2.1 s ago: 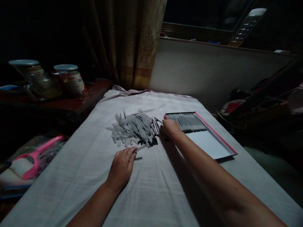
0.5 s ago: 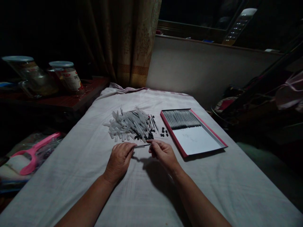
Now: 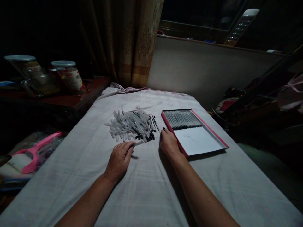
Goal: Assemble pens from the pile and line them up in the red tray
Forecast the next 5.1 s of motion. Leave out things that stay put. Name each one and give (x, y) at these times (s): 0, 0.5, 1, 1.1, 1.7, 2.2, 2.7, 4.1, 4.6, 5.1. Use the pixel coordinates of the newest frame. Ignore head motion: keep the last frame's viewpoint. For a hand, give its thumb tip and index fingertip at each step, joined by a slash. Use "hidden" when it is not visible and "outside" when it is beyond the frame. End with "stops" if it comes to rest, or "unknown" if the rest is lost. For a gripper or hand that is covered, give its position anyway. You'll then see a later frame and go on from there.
translucent pen barrel: (135, 144) (135, 145) (137, 147) (138, 147) (142, 150) stops
small black end plug: hidden (161, 136) (153, 145) (152, 145) (152, 149) (151, 149) hidden (151, 152) stops
left hand: (131, 148)/(135, 144) (132, 148)/(135, 144) (134, 150)/(137, 146) (134, 151)/(138, 147) (137, 153)/(141, 148) (138, 153)/(141, 148) (138, 155)/(142, 150) stops
right hand: (164, 137)/(159, 132) (162, 138)/(160, 136) (155, 147)/(152, 143) (154, 149)/(151, 145) (152, 150)/(152, 149) (151, 151)/(150, 150) (152, 152)/(151, 156) stops

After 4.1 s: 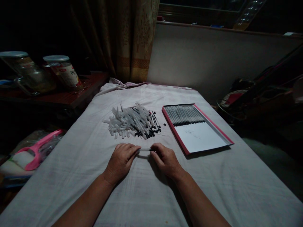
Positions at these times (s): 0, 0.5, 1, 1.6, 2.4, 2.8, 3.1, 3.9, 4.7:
translucent pen barrel: (142, 149) (142, 149) (142, 149) (142, 149) (143, 149) (144, 150) (145, 148) (151, 147) (148, 149)
clear pen cap: hidden hidden hidden hidden hidden hidden hidden (131, 144) (135, 149)
left hand: (138, 152)/(141, 148) (138, 152)/(141, 148) (138, 152)/(142, 148) (138, 152)/(141, 149) (138, 152)/(142, 148) (138, 153)/(143, 148) (136, 146)/(138, 142) (131, 146)/(132, 142) (135, 151)/(137, 148)
right hand: (152, 152)/(150, 150) (152, 152)/(149, 150) (152, 152)/(150, 151) (152, 152)/(150, 152) (151, 150)/(152, 158) (151, 149)/(152, 157) (157, 150)/(153, 151) (168, 148)/(164, 148) (162, 152)/(157, 151)

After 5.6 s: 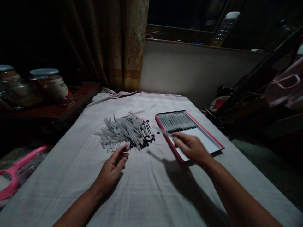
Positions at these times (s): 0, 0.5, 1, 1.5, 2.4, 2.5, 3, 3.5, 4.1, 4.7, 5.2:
translucent pen barrel: (168, 134) (180, 120) (179, 120) hidden hidden hidden hidden hidden hidden hidden hidden
translucent pen barrel: hidden hidden hidden hidden (128, 148) (127, 151) (126, 149) (125, 150) (124, 151) (122, 152) (123, 157)
black ink refill: hidden hidden hidden hidden hidden hidden hidden (149, 133) (151, 141) (151, 147) (140, 154)
left hand: (126, 157)/(128, 147) (126, 154)/(126, 147) (127, 155)/(128, 148) (127, 156)/(128, 149) (127, 155)/(128, 147) (128, 155)/(128, 149) (127, 155)/(126, 149) (127, 156)/(127, 151) (124, 156)/(125, 151) (121, 155)/(123, 148) (121, 158)/(122, 154)
right hand: (173, 139)/(168, 137) (181, 120)/(182, 121) (179, 119)/(178, 120) (142, 122)/(143, 123) (127, 146)/(131, 145) (124, 150)/(129, 149) (150, 133)/(151, 131) (149, 130)/(150, 129) (157, 140)/(152, 141) (154, 143)/(150, 144) (146, 150)/(143, 152)

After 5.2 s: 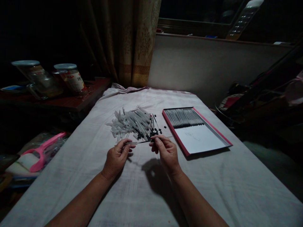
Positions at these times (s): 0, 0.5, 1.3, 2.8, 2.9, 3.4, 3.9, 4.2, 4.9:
translucent pen barrel: (132, 144) (135, 147) (133, 145) (143, 154) stops
black ink refill: (148, 141) (140, 147) hidden hidden hidden hidden hidden hidden hidden
small black end plug: hidden hidden (160, 129) (149, 153) (148, 153) stops
left hand: (131, 145)/(131, 142) (133, 149)/(134, 146) (131, 148)/(133, 145) (140, 157)/(141, 155) stops
right hand: (155, 138)/(151, 140) (139, 150)/(135, 142) (160, 131)/(158, 130) (150, 154)/(148, 153) (150, 155)/(148, 153) (150, 156)/(148, 152) (151, 156)/(149, 159) (151, 156)/(149, 157) (151, 157)/(148, 156)

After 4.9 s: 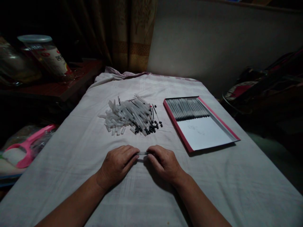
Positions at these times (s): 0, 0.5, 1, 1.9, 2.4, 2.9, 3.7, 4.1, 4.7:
translucent pen barrel: (142, 153) (143, 154) (144, 153) (159, 144) (152, 152) (147, 157) (202, 115) (197, 106) (192, 106)
clear pen cap: hidden hidden hidden hidden (130, 152) (135, 157) hidden hidden hidden
left hand: (138, 156)/(140, 154) (138, 157)/(140, 154) (138, 157)/(141, 153) (131, 130)/(133, 130) (130, 156)/(132, 151) (134, 159)/(136, 154) (133, 143)/(134, 136) (132, 141)/(134, 138) (132, 141)/(134, 139)
right hand: (149, 155)/(146, 154) (148, 154)/(149, 162) (149, 151)/(152, 163) (172, 145)/(168, 144) (170, 151)/(164, 149) (158, 161)/(152, 160) (201, 114)/(196, 113) (198, 105)/(196, 106) (194, 107)/(192, 107)

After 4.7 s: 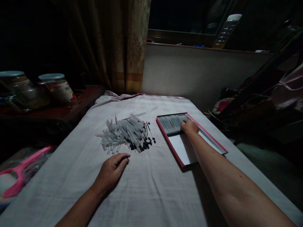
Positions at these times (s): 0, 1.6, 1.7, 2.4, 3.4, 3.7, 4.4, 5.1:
translucent pen barrel: hidden (128, 154) (127, 154) (123, 155) (125, 154) (126, 154) (133, 160) (135, 161)
black ink refill: hidden (149, 128) (149, 130) (156, 150) hidden hidden hidden hidden
small black end plug: hidden hidden hidden hidden (154, 140) (154, 144) (143, 159) (144, 161)
left hand: (127, 159)/(130, 157) (122, 159)/(125, 155) (122, 159)/(124, 154) (117, 157)/(120, 152) (118, 158)/(122, 154) (120, 159)/(123, 155) (126, 164)/(130, 159) (127, 165)/(132, 161)
right hand: (184, 123)/(183, 123) (151, 134)/(153, 131) unknown

